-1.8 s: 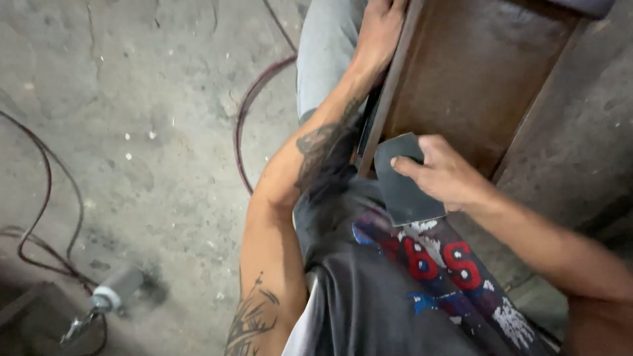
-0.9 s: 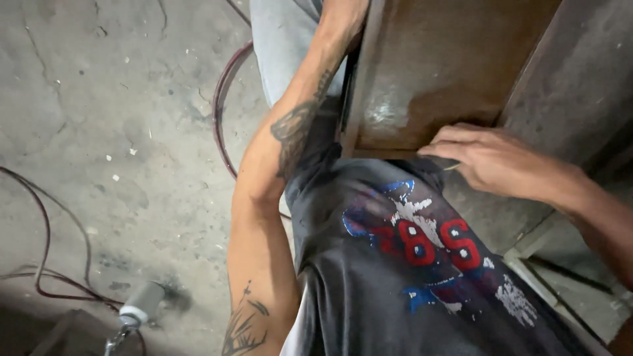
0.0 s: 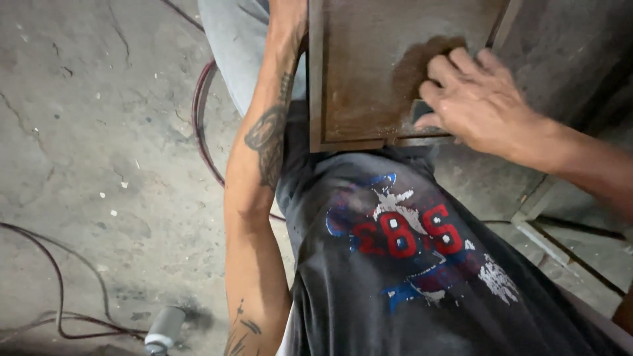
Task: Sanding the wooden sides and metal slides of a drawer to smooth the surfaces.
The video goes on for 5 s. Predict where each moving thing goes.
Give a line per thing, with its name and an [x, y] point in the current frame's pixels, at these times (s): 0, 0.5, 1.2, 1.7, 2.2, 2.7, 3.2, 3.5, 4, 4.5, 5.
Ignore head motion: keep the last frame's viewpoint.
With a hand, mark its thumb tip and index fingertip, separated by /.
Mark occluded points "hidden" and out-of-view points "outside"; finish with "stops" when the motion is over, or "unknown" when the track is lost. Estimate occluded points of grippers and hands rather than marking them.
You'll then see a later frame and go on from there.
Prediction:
brown wooden drawer with metal slides: [408, 40] [389, 41] [367, 43] [357, 42] [372, 40] [392, 41] [393, 45] [401, 42] [393, 40] [381, 49] [388, 50]
folded dark gray sandpaper: [425, 111] [409, 127] [421, 91] [427, 21] [474, 20] [413, 60] outside [508, 39] outside [520, 15] outside
right hand: [422, 127]/[437, 92] [406, 136]/[428, 103] [424, 85]/[452, 51] [380, 78]/[420, 12] [456, 83]/[485, 9] [384, 83]/[364, 28] [465, 28]/outside [515, 65]/[534, 15] [513, 59]/[509, 5] [497, 51]/outside outside

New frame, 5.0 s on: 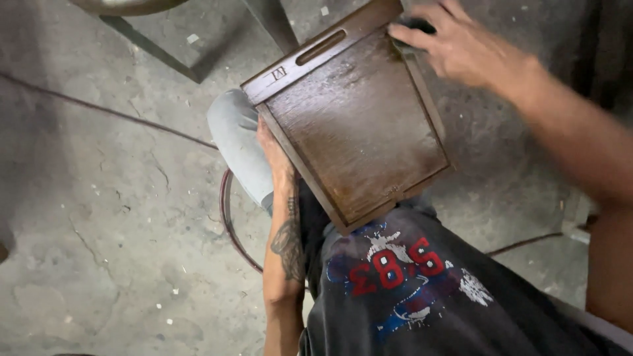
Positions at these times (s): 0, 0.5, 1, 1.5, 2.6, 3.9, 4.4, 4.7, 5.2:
brown wooden drawer with metal slides: [351, 119] [348, 117] [343, 114] [344, 109] [352, 114] [368, 96] [367, 98] [376, 99] [381, 99]
folded dark gray sandpaper: [413, 30] [414, 32] [475, 166] [483, 169] [452, 176] [442, 176] [485, 122] [510, 124] [394, 134]
left hand: [260, 117]/[268, 101] [262, 117]/[274, 104] [260, 113]/[276, 104] [270, 108]/[273, 96] [276, 110]/[284, 97] [284, 96]/[291, 82] [277, 104]/[282, 90] [289, 122]/[293, 107] [298, 129]/[303, 114]
right hand: [429, 51]/[393, 32] [433, 54]/[395, 32] [491, 178]/[456, 165] [473, 189]/[461, 163] [448, 201]/[440, 161] [436, 171]/[434, 173] [497, 148]/[490, 105] [497, 137]/[511, 123] [406, 161]/[397, 133]

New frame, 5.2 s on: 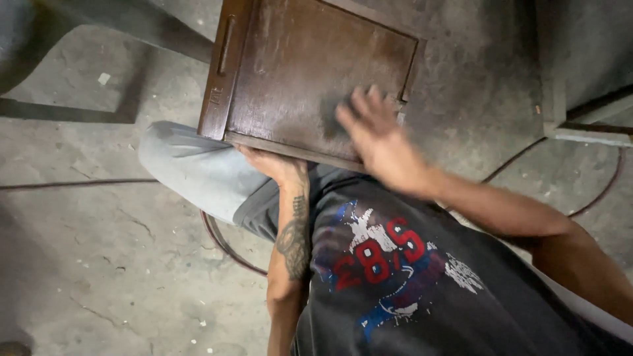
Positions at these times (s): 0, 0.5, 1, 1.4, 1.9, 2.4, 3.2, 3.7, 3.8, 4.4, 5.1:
brown wooden drawer with metal slides: [315, 79] [315, 80] [314, 83] [316, 86] [317, 87] [316, 87] [320, 80] [323, 96] [322, 96] [320, 93] [323, 86]
folded dark gray sandpaper: [338, 114] [359, 56] [339, 40] [288, 43] [265, 72] [301, 12] [264, 12] [237, 12] outside [271, 14] outside
left hand: [241, 143]/[242, 124] [243, 141]/[248, 121] [242, 142]/[249, 122] [238, 144]/[248, 124] [235, 147]/[247, 128] [233, 146]/[248, 124] [243, 144]/[251, 125] [238, 149]/[247, 129] [238, 149]/[245, 131] [243, 151]/[257, 138] [244, 155]/[256, 134]
right hand: [361, 136]/[340, 113] [379, 76]/[370, 53] [350, 67]/[344, 36] [321, 77]/[284, 47] [309, 91]/[255, 76] [304, 25]/outside [259, 161]/[207, 144] [292, 41]/outside [293, 23]/outside [306, 60]/[258, 49] [329, 34]/outside

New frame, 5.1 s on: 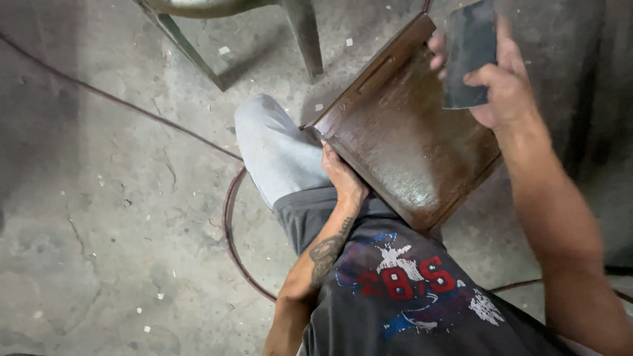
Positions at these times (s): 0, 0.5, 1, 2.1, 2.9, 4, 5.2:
brown wooden drawer with metal slides: [415, 124] [405, 131] [404, 132] [403, 128] [413, 109] [438, 90] [457, 88]
folded dark gray sandpaper: [469, 55] [370, 89] [388, 64] [477, 11] [501, 70] [554, 109] [557, 87]
left hand: [324, 145]/[339, 135] [323, 144]/[338, 132] [321, 144]/[337, 132] [319, 142]/[337, 130] [310, 103]/[328, 99] [322, 46]/[331, 60] [473, 95]/[466, 34]
right hand: [461, 81]/[465, 18] [391, 79]/[370, 84] [413, 65]/[397, 61] [415, 60]/[404, 36] [491, 80]/[491, 54] [531, 128]/[555, 95] [549, 84]/[539, 82]

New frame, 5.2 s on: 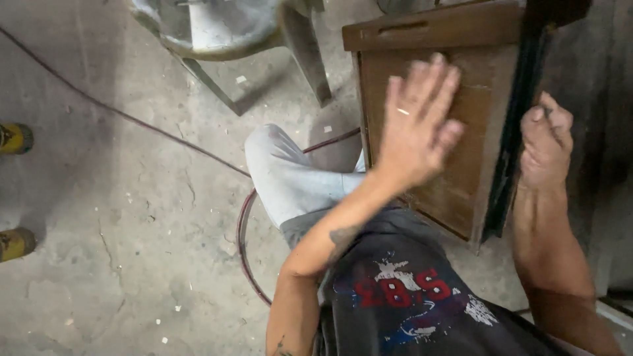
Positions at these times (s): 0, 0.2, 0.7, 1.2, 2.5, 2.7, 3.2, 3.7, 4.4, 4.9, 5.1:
brown wooden drawer with metal slides: [450, 114] [466, 122] [420, 155] [417, 164] [409, 155] [410, 152] [399, 146] [396, 152] [398, 157] stops
folded dark gray sandpaper: [544, 113] [521, 118] [468, 132] [418, 144] [391, 180] [414, 160] [362, 204] [377, 191] [448, 117] [386, 91] [430, 96]
left hand: [452, 125]/[445, 71] [387, 97]/[369, 69] [363, 114]/[366, 129] [363, 134]/[348, 128] [338, 129]/[340, 123] [340, 127]/[339, 120] [333, 121]/[337, 114] [333, 121]/[341, 114] [357, 135]/[333, 108] stops
right hand: [536, 110]/[526, 108] [562, 113]/[541, 107] [511, 132]/[510, 147] [426, 166]/[413, 151] [387, 195]/[364, 177] [373, 193]/[361, 164] [387, 211]/[356, 200] [384, 218]/[362, 196] [461, 119]/[467, 101] [377, 96]/[394, 77] [415, 104]/[445, 84]

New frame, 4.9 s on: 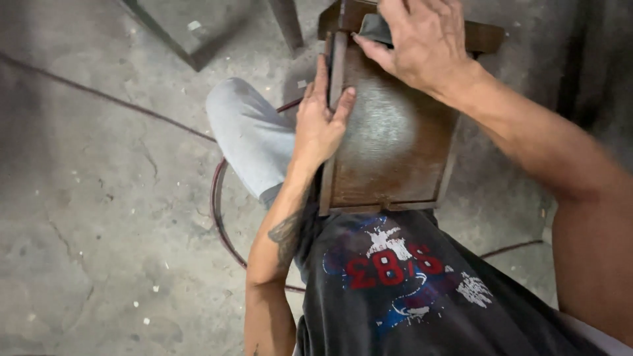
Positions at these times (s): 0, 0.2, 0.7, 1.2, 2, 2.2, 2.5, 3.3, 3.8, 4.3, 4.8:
brown wooden drawer with metal slides: [394, 114] [392, 114] [397, 112] [396, 118] [385, 113] [378, 113] [374, 97] [396, 77] [399, 64] [403, 16] [375, 40]
folded dark gray sandpaper: [378, 28] [428, 33] [506, 44] [542, 64] [520, 116] [484, 121] [561, 111] [603, 24] [582, 17] [546, 182] [487, 162]
left hand: [351, 89]/[320, 53] [349, 89]/[316, 54] [349, 89]/[317, 55] [348, 92]/[317, 59] [324, 78]/[319, 76] [316, 77]/[316, 90] [315, 62]/[326, 80] [335, 32]/[351, 38] [323, 25]/[325, 47] outside outside
right hand: [367, 34]/[389, 7] [410, 45]/[446, 16] [503, 54]/[532, 39] [550, 48]/[552, 31] [520, 104]/[532, 70] [488, 111]/[496, 84] [544, 108]/[553, 77] [580, 25]/outside outside [532, 165]/[547, 139] [459, 171]/[467, 143]

